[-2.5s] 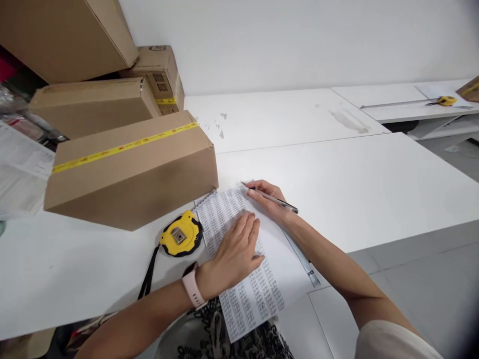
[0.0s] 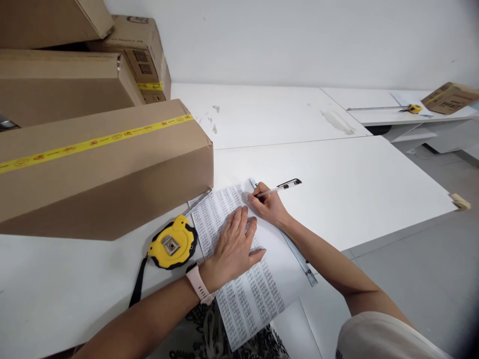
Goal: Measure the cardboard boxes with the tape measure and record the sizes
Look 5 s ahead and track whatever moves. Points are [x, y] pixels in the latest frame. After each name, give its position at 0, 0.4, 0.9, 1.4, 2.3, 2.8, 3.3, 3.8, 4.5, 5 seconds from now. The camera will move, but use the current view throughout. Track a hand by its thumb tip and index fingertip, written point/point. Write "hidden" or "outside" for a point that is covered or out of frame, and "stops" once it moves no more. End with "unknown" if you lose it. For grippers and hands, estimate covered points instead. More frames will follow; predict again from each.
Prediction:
black and clear pen: [275, 189] [274, 189] [274, 189] [276, 188] [275, 188] [275, 187] [274, 186] [282, 197] [259, 220] [259, 220]
yellow and black tape measure: [172, 244] [172, 244] [172, 244] [172, 244] [172, 244] [172, 244] [172, 244] [172, 244] [176, 240] [150, 221]
right hand: [247, 196]/[256, 199] [247, 197]/[256, 199] [249, 197]/[256, 199] [250, 196]/[258, 199] [250, 196]/[257, 198] [251, 195]/[258, 198] [251, 195]/[259, 198] [260, 184]/[258, 183] [270, 187]/[258, 173] [271, 152]/[257, 140]

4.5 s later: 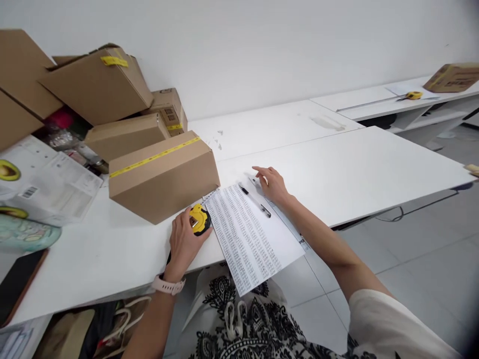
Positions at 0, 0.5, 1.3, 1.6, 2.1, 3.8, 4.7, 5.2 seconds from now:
yellow and black tape measure: [197, 219] [181, 201] [141, 154] [50, 234] outside [120, 196] [34, 232] [29, 233]
plain cardboard box with yellow tape stripe: [165, 177] [165, 177] [165, 177] [165, 177] [164, 186] [183, 205] stops
right hand: [263, 178]/[252, 169] [245, 148]/[238, 143] [200, 129]/[194, 130] [227, 174]/[219, 164] [205, 160]/[202, 151] [191, 158]/[196, 165] [203, 140]/[195, 159] [202, 145]/[199, 155]

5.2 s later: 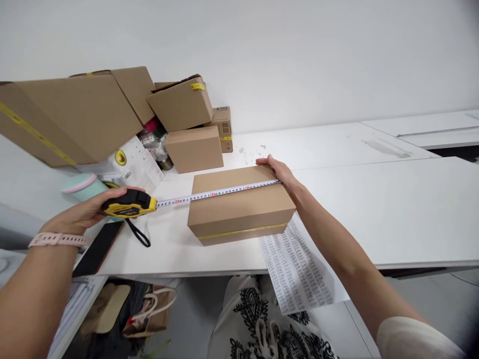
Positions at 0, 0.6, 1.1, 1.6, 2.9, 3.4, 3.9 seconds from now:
yellow and black tape measure: [129, 203] [130, 202] [135, 191] [141, 188] [170, 187] [171, 185] [167, 189]
right hand: [268, 153]/[258, 162] [278, 171]/[268, 168] [281, 180]/[275, 172] [279, 180]/[284, 184] [277, 181]/[283, 186] [278, 180]/[282, 184] [279, 178]/[280, 180]

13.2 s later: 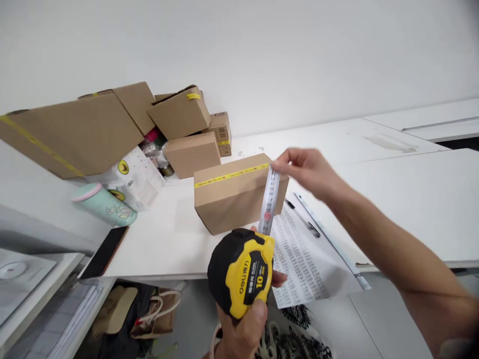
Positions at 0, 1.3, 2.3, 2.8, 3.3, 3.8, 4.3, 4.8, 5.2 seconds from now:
black and clear pen: [302, 218] [302, 218] [303, 219] [315, 191] [317, 198] [321, 201] [321, 204] stops
yellow and black tape measure: [241, 271] [192, 208] [203, 175] stops
plain cardboard box with yellow tape stripe: [238, 193] [241, 181] [233, 183] stops
left hand: [257, 298]/[244, 250] [175, 207]/[183, 193] [193, 171]/[197, 170] [195, 174]/[195, 170] [275, 225]/[282, 209] [300, 230]/[294, 217] stops
right hand: [268, 162]/[278, 171] [288, 185]/[280, 176] [294, 210]/[299, 211] [309, 184]/[300, 183] [301, 188]/[294, 190] [296, 198]/[301, 202] [295, 202]/[303, 206] stops

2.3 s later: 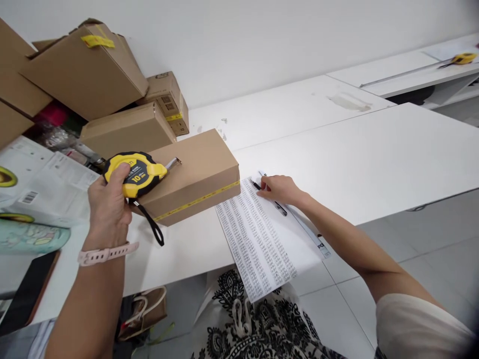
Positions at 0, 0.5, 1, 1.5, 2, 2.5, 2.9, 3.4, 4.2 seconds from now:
black and clear pen: [269, 198] [278, 170] [281, 177] [285, 178] stops
left hand: [117, 170]/[125, 167] [126, 172]/[125, 167] [232, 224]/[238, 204] [266, 213]/[260, 200] stops
right hand: [260, 192]/[265, 192] [270, 164]/[262, 163] [262, 170]/[257, 171] [259, 181]/[265, 183] [259, 184]/[267, 187] stops

